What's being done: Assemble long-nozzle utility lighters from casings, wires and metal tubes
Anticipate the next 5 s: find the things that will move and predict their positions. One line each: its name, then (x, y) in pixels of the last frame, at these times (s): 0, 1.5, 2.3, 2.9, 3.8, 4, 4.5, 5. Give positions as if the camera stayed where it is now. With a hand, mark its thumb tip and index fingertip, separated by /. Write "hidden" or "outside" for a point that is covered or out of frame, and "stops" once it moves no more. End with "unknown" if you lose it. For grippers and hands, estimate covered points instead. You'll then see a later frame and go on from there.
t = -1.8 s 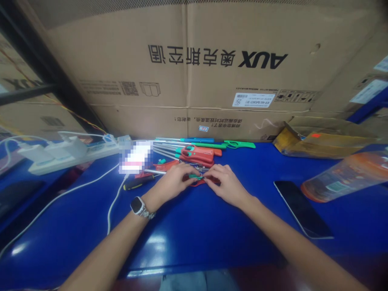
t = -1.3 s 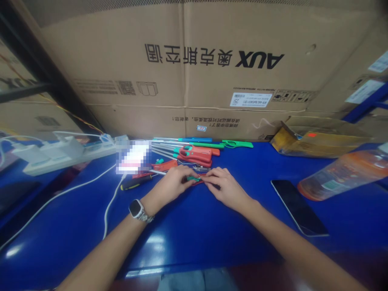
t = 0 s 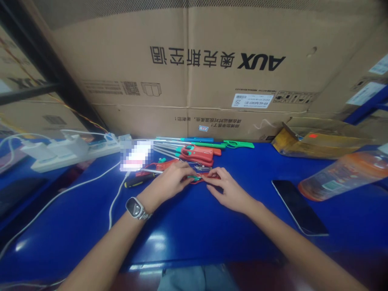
small green trigger: (195, 178) (193, 177) (188, 206) (188, 206) (194, 194) (192, 192) (194, 176) (188, 178)
left hand: (193, 178)/(198, 178) (193, 179)/(195, 176) (189, 181)/(191, 180) (195, 218)/(184, 209) (188, 197)/(196, 188) (195, 194)/(193, 189) (194, 177)/(195, 177) (192, 178)/(193, 176)

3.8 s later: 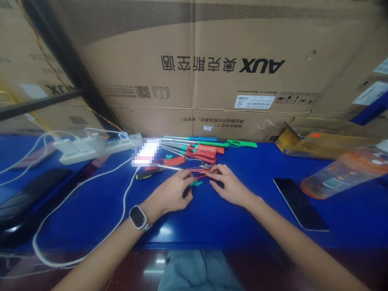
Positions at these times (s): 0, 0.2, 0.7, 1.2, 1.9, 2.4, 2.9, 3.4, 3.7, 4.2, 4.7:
small green trigger: (196, 184) (195, 182) (196, 167) (191, 170) (183, 168) (182, 168) (191, 170) (194, 172) (194, 173) (196, 173) (198, 172)
left hand: (192, 190)/(199, 182) (198, 187)/(197, 183) (198, 170)/(198, 171) (195, 172)/(197, 171) (187, 172)/(189, 172) (187, 172)/(189, 172) (192, 175)/(196, 175) (195, 176)/(198, 177) (191, 174)/(198, 173) stops
right hand: (211, 181)/(201, 174) (211, 182)/(200, 174) (211, 181)/(201, 174) (211, 181)/(200, 174) (205, 173)/(201, 172) (198, 168)/(198, 172) (198, 170)/(197, 173) (199, 171)/(197, 175) (198, 171)/(197, 174) (198, 171)/(197, 174) (210, 178)/(195, 169)

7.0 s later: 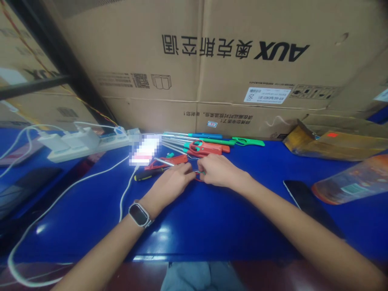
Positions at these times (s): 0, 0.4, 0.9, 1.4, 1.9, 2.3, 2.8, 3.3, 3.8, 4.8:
open red lighter casing with metal tube: (199, 177) (200, 178) (203, 177) (202, 176) (208, 173) (209, 173) (208, 175) stops
left hand: (193, 178)/(192, 181) (191, 178)/(194, 179) (190, 176)/(191, 179) (190, 176)/(197, 178) (190, 176)/(195, 177) (195, 170)/(199, 172) (194, 169)/(199, 171) (194, 171)/(198, 173) (196, 171)/(201, 173) (199, 172)/(202, 173)
right hand: (201, 175)/(202, 175) (205, 174)/(202, 177) (203, 174)/(203, 174) (203, 175)/(202, 171) (215, 176)/(209, 170) (214, 177)/(211, 176) (213, 178)/(213, 178) (211, 180)/(211, 180) (211, 181)/(208, 177) (212, 181)/(210, 180)

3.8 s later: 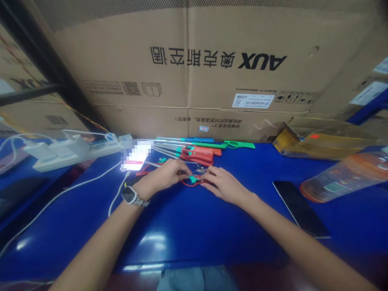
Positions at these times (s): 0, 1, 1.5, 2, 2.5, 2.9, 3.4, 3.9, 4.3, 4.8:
small gas tank with metal valve: (201, 170) (201, 170) (201, 170) (201, 170) (207, 170) (207, 172) (208, 175) (207, 177) stops
left hand: (188, 176)/(193, 177) (191, 176)/(193, 178) (189, 178)/(192, 182) (190, 178)/(195, 177) (191, 173)/(195, 173) (194, 177)/(197, 175) (196, 183)/(196, 182) (197, 184)/(195, 185) (196, 184)/(193, 185) (195, 183)/(190, 185)
right hand: (202, 185)/(200, 181) (203, 185)/(202, 184) (205, 184)/(203, 184) (206, 185)/(203, 181) (215, 171)/(210, 169) (212, 173)/(211, 172) (214, 178)/(215, 177) (210, 176)/(212, 174) (212, 179)/(214, 179) (209, 180)/(204, 178)

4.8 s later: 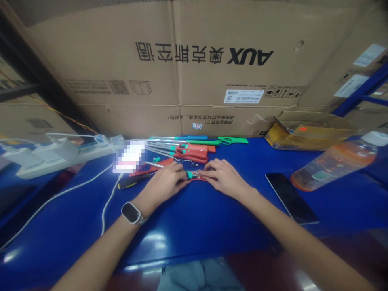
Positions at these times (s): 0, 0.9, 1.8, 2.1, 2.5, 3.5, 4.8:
left hand: (190, 181)/(185, 183) (188, 181)/(183, 185) (186, 179)/(181, 183) (186, 179)/(181, 181) (179, 170)/(181, 172) (175, 180)/(179, 178) (178, 174)/(186, 174)
right hand: (203, 177)/(198, 175) (197, 171)/(198, 175) (196, 171)/(195, 173) (196, 173)/(194, 175) (196, 174)/(194, 175) (196, 175)/(194, 174) (209, 171)/(207, 172)

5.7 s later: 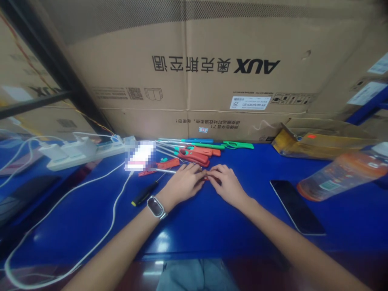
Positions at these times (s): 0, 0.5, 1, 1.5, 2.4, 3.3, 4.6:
open red lighter casing with metal tube: (206, 176) (202, 179) (198, 180) (198, 180) (198, 180) (198, 180) hidden
assembled red long-nozzle lighter: (195, 158) (195, 158) hidden hidden (185, 157) (202, 166) (199, 178)
left hand: (204, 181)/(207, 174) (188, 172)/(191, 170) (152, 161)/(157, 159) (153, 161)/(158, 159) (153, 148)/(153, 146) (192, 154)/(195, 163) (174, 171)/(184, 170)
right hand: (209, 176)/(205, 176) (210, 175)/(206, 169) (168, 160)/(163, 159) (169, 162)/(167, 159) (174, 150)/(178, 156) (202, 174)/(200, 161) (199, 184)/(193, 175)

